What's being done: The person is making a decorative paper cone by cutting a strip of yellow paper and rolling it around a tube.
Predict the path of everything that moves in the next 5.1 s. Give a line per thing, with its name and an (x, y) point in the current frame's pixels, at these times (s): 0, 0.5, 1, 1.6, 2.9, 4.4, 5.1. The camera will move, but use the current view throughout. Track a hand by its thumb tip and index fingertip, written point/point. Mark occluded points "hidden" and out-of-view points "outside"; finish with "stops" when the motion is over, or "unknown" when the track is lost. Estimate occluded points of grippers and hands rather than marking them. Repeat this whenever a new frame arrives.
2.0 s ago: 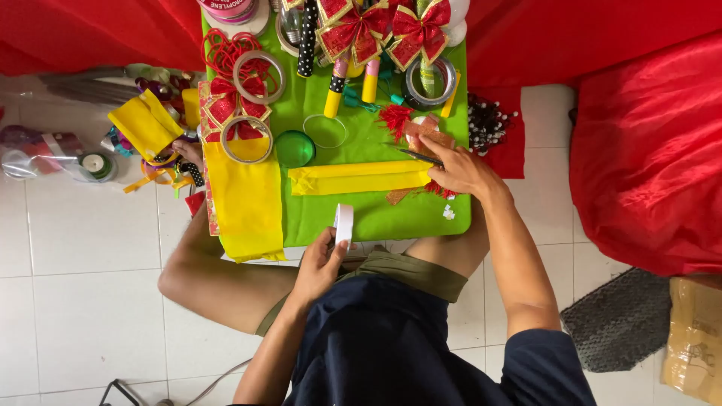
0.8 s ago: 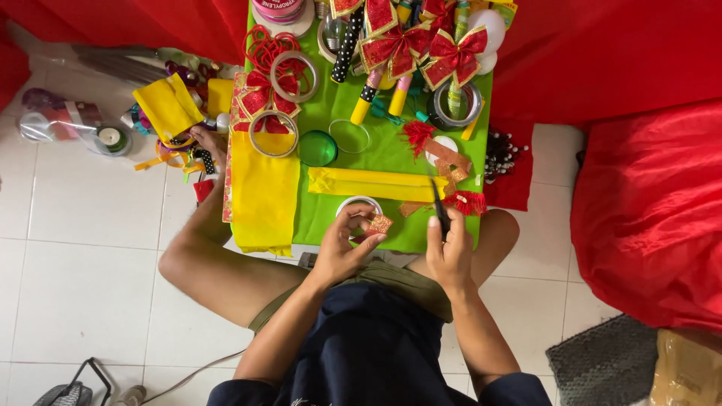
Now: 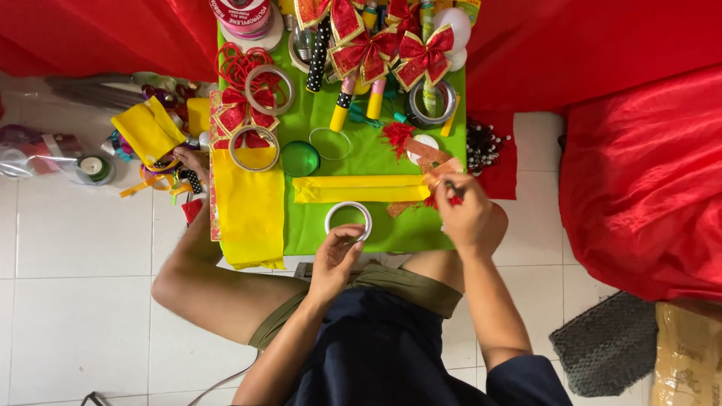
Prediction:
white tape roll: (347, 222) (347, 222) (347, 222) (353, 229) (338, 222) (337, 234) (339, 233)
black utility knife: (453, 189) (458, 167) (464, 196) (419, 217) (405, 251) (386, 259) (380, 258)
copper glitter ribbon piece: (444, 170) (438, 150) (430, 153) stops
left hand: (361, 244)/(359, 234) (348, 245)/(350, 242) (352, 252)/(345, 236) (340, 249)/(345, 238) (339, 251)/(348, 247) (355, 266)/(354, 257) (356, 265)/(356, 253)
right hand: (442, 184)/(445, 189) (456, 172)/(456, 178) (437, 210)/(449, 220) (391, 239)/(408, 245) (415, 253)/(407, 252) (395, 259)/(398, 257) (389, 259)/(393, 254)

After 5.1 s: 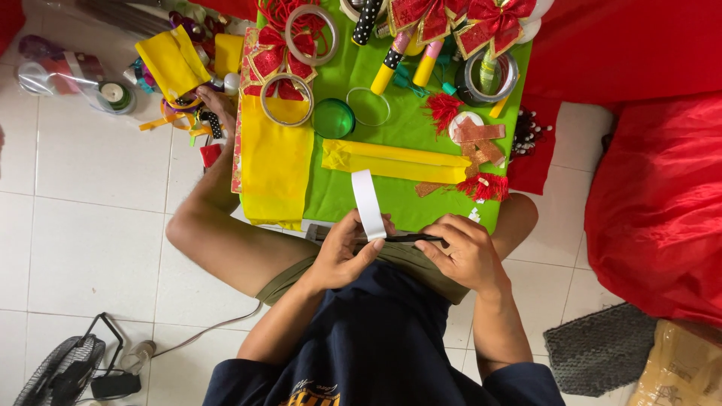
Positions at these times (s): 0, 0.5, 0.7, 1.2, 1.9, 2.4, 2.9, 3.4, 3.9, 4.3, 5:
white tape roll: (368, 205) (365, 204) (364, 203) (366, 204) (368, 205) (367, 204) (363, 203) (363, 202) (366, 204) (348, 195) (270, 178)
black utility knife: (407, 238) (408, 236) (404, 236) (398, 236) (404, 237) (408, 236) (412, 234) (414, 233) (406, 235) (451, 217) (428, 203)
left hand: (381, 241)/(384, 229) (379, 241)/(382, 225) (380, 240)/(382, 224) (381, 245)/(384, 228) (382, 240)/(383, 230) (382, 240)/(383, 231) (377, 241)/(380, 230) (377, 239)/(379, 229) (377, 239)/(379, 231) (359, 230)/(362, 218) (310, 200)/(290, 175)
right hand: (417, 241)/(421, 236) (418, 238)/(423, 234) (416, 238)/(419, 234) (411, 238)/(415, 231) (413, 237)/(416, 232) (416, 238)/(418, 232) (422, 237)/(425, 230) (423, 236)/(427, 230) (417, 237)/(418, 230) (456, 222)/(457, 217) (434, 209)/(434, 212)

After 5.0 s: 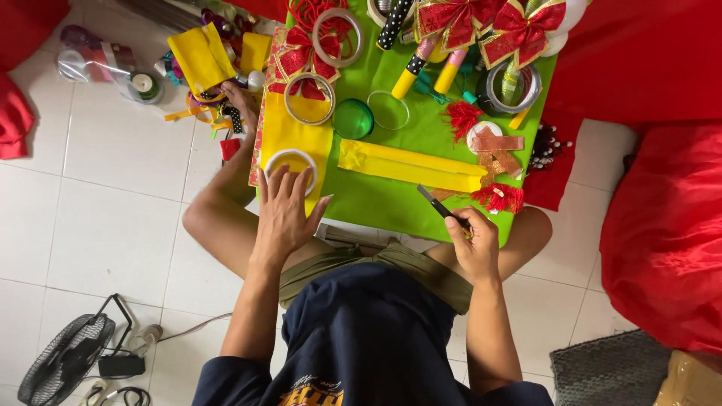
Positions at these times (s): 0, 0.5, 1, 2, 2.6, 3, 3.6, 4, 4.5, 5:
black utility knife: (443, 210) (451, 209) (453, 219) (442, 216) (437, 208) (430, 220) (407, 227) (407, 227) (399, 221) (394, 216)
small white tape piece: hidden (392, 231) (407, 239) (404, 255) (406, 254) (371, 207) (365, 202) (370, 203) stops
left hand: (327, 198)/(309, 173) (390, 231)/(385, 218) (404, 243)/(398, 230) (402, 265)/(412, 243) (405, 259)/(407, 248) (371, 210)/(372, 204) (364, 202)/(366, 197) (368, 205)/(369, 203) (373, 203)/(374, 207) (374, 205)/(378, 210)
right hand: (450, 217)/(449, 220) (412, 233)/(409, 227) (413, 239)/(409, 237) (408, 243)/(405, 241) (410, 247)/(406, 237) (427, 236)/(417, 229) (413, 242)/(416, 233) (411, 238)/(412, 231) (403, 232)/(402, 229) (395, 226)/(394, 226)

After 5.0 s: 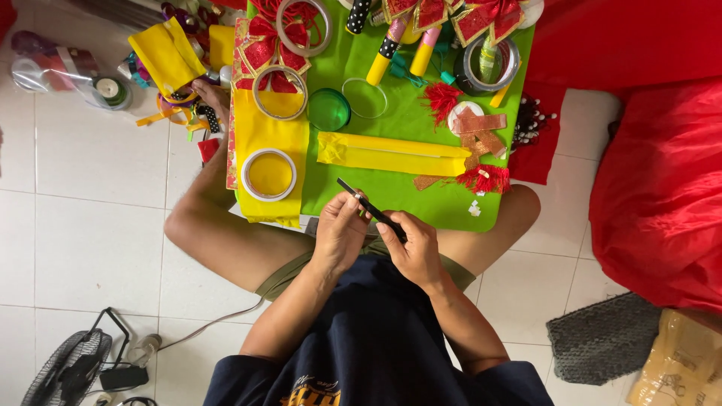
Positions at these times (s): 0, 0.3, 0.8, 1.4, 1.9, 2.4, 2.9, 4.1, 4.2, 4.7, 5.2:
black utility knife: (373, 211) (398, 206) (380, 201) (399, 203) stops
small white tape piece: (357, 196) (335, 189) (304, 178) (384, 202) (387, 211) (404, 201) hidden hidden hidden (408, 114) (401, 148)
left hand: (356, 199)/(360, 203) (332, 193)/(336, 192) (279, 193)/(298, 179) (332, 198)/(378, 203) (340, 206)/(383, 212) (370, 208)/(380, 186) (400, 189)/(387, 149) (397, 184)/(387, 146) stops
right hand: (378, 220)/(377, 219) (398, 222)/(394, 219) (393, 211)/(395, 203) (396, 210)/(395, 201) (392, 211)/(393, 207) (411, 202)/(409, 199) (412, 176)/(412, 149) (408, 143)/(408, 140) (406, 143)/(406, 141) (422, 128)/(411, 114) (425, 154)/(405, 149)

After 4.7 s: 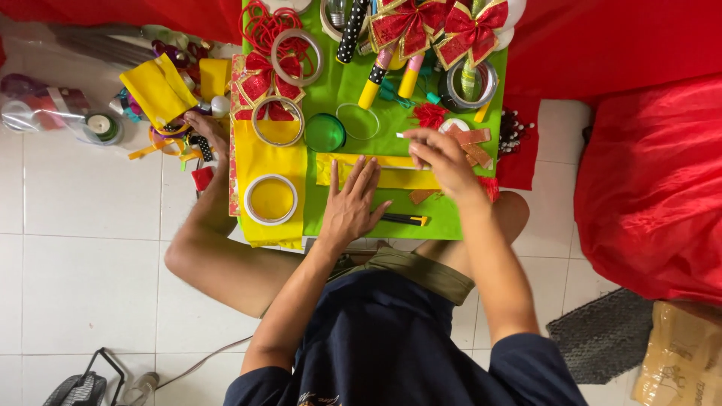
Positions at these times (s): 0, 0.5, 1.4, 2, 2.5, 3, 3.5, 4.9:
small white tape piece: (400, 135) (395, 167) (394, 168) (391, 167) (392, 166) (392, 167) (394, 167) (393, 189)
left hand: (394, 201)/(381, 166) (394, 202)/(383, 169) (395, 196)/(385, 162) (395, 197)/(387, 162) (395, 197)/(389, 164) (395, 196)/(389, 163) (395, 196)/(388, 163) (394, 216)/(381, 190)
right hand: (414, 147)/(403, 135) (418, 171)/(398, 167) (417, 171)/(396, 167) (416, 168)/(397, 166) (415, 168)/(396, 166) (413, 170)/(397, 166) (415, 171)/(398, 167) (415, 195)/(394, 188)

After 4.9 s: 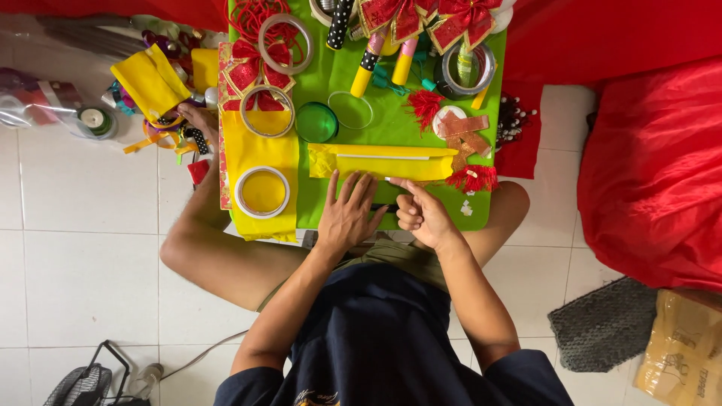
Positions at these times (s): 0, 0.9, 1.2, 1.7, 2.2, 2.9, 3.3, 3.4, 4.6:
left hand: (389, 206)/(375, 180) (389, 207)/(383, 178) (389, 207)/(384, 180) (388, 206)/(384, 180) (394, 215)/(382, 180) (406, 220)/(385, 180) (410, 222)/(388, 182) (411, 220)/(388, 182) (278, 209)/(274, 206)
right hand: (411, 184)/(389, 177) (405, 184)/(389, 175) (405, 184)/(391, 173) (404, 184)/(393, 172) (412, 185)/(400, 172) (428, 190)/(416, 183) (434, 188)/(421, 184) (435, 188)/(421, 184) (378, 205)/(374, 201)

